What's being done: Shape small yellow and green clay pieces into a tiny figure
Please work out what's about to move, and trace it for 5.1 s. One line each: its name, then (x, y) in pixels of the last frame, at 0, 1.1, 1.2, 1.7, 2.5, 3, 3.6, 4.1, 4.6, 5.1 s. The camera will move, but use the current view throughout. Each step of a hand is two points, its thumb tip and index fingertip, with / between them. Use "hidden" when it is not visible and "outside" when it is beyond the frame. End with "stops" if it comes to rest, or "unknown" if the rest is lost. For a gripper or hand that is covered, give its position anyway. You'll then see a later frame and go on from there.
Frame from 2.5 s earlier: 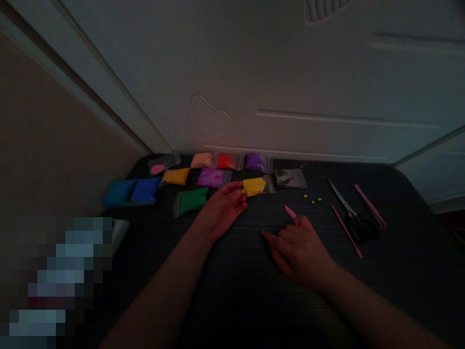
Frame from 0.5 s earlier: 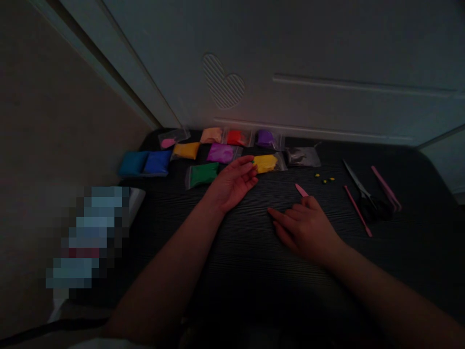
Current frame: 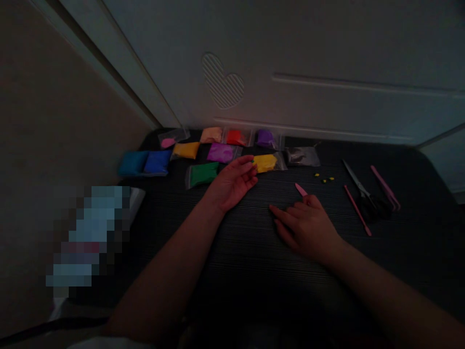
right hand: (278, 225)/(269, 211) (282, 217)/(274, 202) (282, 217)/(274, 202) (278, 223)/(268, 209) (277, 225)/(268, 212) (278, 223)/(269, 210) (278, 224)/(268, 210) (277, 226)/(267, 211) (277, 226)/(267, 212) (278, 223)/(270, 208)

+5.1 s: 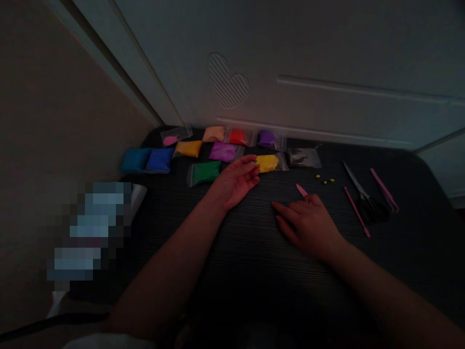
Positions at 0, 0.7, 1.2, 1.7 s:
small yellow clay piece: (256, 164) (257, 163) (258, 164) (267, 175)
left hand: (254, 166)/(255, 158) (254, 165)/(255, 158) (256, 166)/(256, 158) (266, 175)/(265, 166)
right hand: (280, 222)/(271, 208) (280, 216)/(274, 205) (275, 209)/(273, 205) (278, 210)/(275, 209)

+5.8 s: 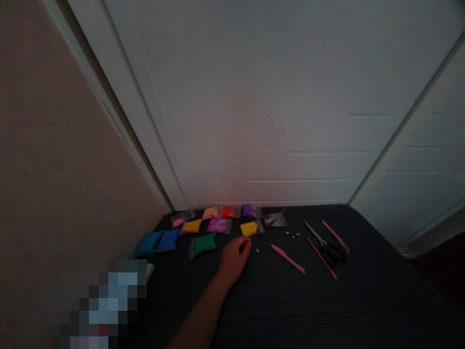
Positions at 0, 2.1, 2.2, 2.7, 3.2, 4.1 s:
left hand: (249, 244)/(252, 241) (248, 244)/(252, 242) (248, 243)/(252, 242) (243, 236)/(245, 239) stops

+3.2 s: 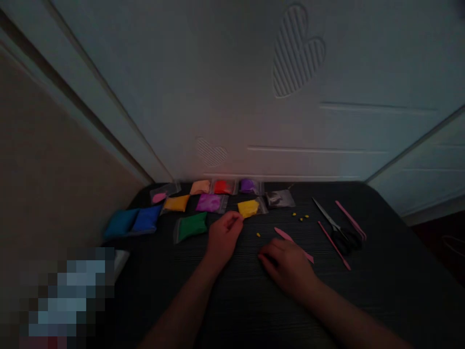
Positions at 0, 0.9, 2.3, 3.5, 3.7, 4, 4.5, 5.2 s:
right hand: (264, 257)/(261, 256) (264, 262)/(263, 254) (265, 270)/(259, 258) (265, 271)/(258, 259) (266, 271)/(259, 259) (266, 269)/(259, 256) (265, 272)/(258, 259) (264, 272)/(257, 259)

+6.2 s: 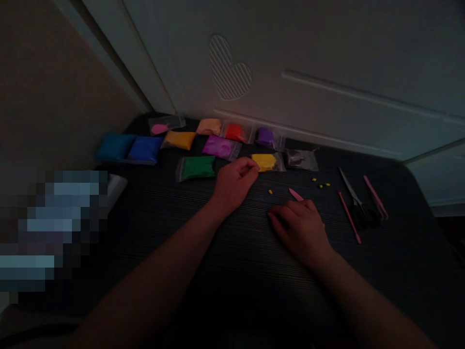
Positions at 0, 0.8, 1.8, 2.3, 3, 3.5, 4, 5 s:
right hand: (274, 216)/(271, 214) (273, 230)/(264, 217) (273, 230)/(265, 216) (271, 234)/(261, 218) (273, 231)/(264, 215) (272, 231)/(261, 215) (273, 227)/(263, 212) (270, 216)/(266, 215)

